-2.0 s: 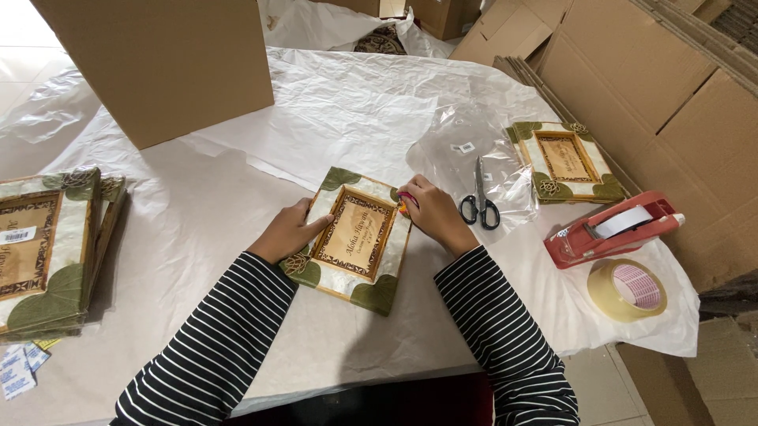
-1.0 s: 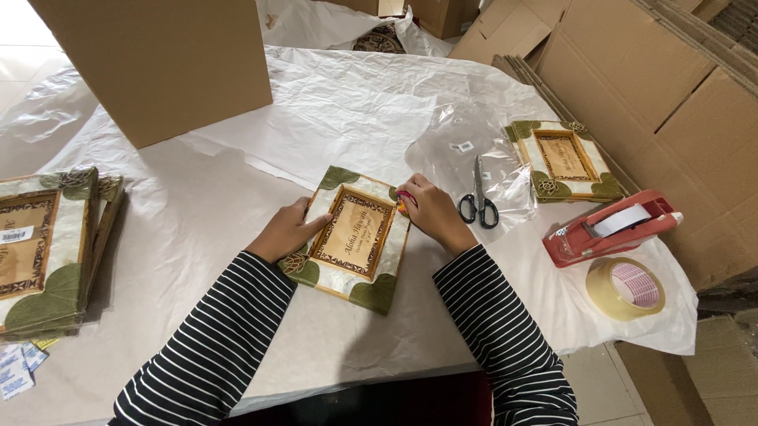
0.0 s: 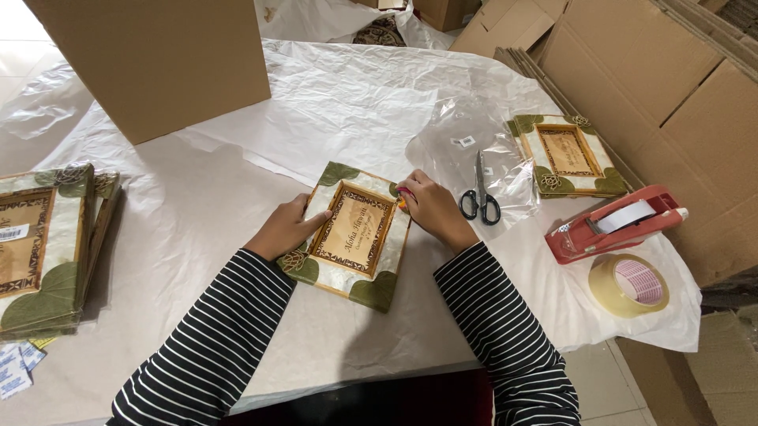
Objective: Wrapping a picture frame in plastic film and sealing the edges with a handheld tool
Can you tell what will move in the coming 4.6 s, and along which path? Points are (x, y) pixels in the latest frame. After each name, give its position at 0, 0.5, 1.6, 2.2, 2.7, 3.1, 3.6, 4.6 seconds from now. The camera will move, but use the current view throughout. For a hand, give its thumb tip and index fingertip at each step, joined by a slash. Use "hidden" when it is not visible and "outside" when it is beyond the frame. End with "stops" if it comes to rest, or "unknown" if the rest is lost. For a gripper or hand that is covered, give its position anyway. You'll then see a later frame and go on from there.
pink and orange handheld tool: (405, 198) (403, 198) (409, 194) (407, 194) (381, 220) (386, 209) (381, 219) (374, 219)
left hand: (332, 212)/(318, 203) (331, 212)/(317, 203) (331, 212)/(317, 203) (336, 221)/(317, 207) (330, 223)/(312, 213) (326, 223)/(312, 215) stops
right hand: (403, 197)/(396, 191) (402, 196)/(395, 190) (406, 194)/(400, 189) (404, 195)/(399, 188) (377, 219)/(370, 212) (379, 211)/(376, 204) (376, 220)/(372, 213) (375, 217)/(368, 215)

